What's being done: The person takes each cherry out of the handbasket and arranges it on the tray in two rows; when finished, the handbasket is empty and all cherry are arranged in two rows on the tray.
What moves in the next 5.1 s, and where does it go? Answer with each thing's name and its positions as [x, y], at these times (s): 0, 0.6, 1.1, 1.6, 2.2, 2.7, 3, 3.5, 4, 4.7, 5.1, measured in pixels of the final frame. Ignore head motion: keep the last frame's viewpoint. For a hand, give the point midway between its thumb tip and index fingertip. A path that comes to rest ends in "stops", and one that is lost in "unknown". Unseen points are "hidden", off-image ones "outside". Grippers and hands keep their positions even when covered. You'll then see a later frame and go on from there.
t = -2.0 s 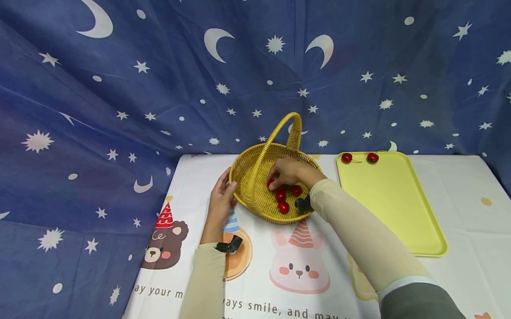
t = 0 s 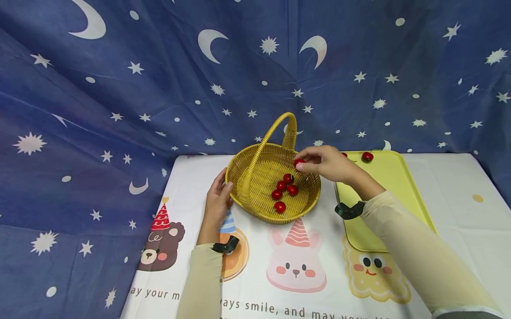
red cherry: [299, 163] [322, 156] [337, 157] [343, 159] [342, 163] stops
right hand: [295, 165] [318, 156] [332, 156] [341, 159] [341, 161] [342, 161] [343, 162] [345, 162] stops

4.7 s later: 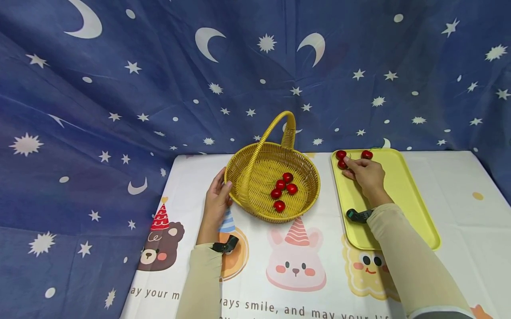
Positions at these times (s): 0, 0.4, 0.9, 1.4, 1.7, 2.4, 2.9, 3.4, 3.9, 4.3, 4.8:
right hand: [346, 160] [347, 160] [351, 158] [350, 151] [338, 149] [307, 154] [287, 169] [282, 181] [282, 190] [284, 193] [285, 193]

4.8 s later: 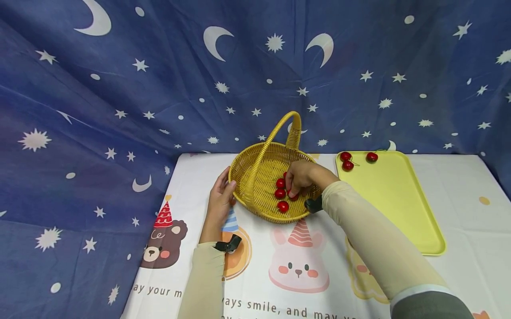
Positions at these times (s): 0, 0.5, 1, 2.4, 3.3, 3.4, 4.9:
red cherry: [293, 195] [293, 194] [296, 187] [319, 172] [346, 167] [350, 166] [374, 167]
right hand: [289, 194] [288, 192] [292, 186] [314, 173] [344, 167] [347, 165] [374, 165]

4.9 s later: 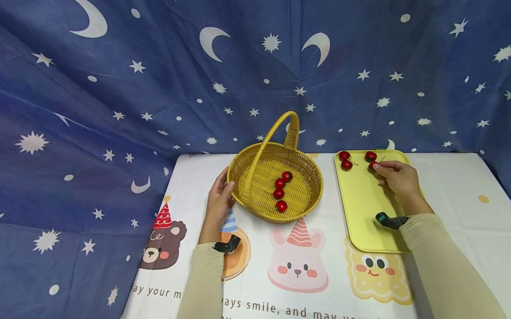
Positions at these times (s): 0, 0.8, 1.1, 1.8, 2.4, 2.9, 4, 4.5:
right hand: [373, 164] [372, 162] [373, 162] [375, 163] [378, 162] [373, 156] [322, 155] [297, 162]

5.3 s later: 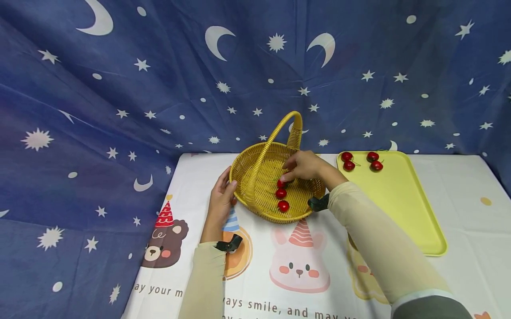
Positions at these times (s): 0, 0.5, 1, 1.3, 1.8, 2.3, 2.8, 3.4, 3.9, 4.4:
red cherry: [287, 177] [283, 178] [283, 178] [284, 178] [284, 175] [288, 169] [299, 168] [311, 165] [324, 161] [342, 161]
right hand: [281, 173] [277, 178] [280, 179] [280, 179] [280, 177] [283, 174] [292, 171] [304, 167] [319, 160] [342, 161]

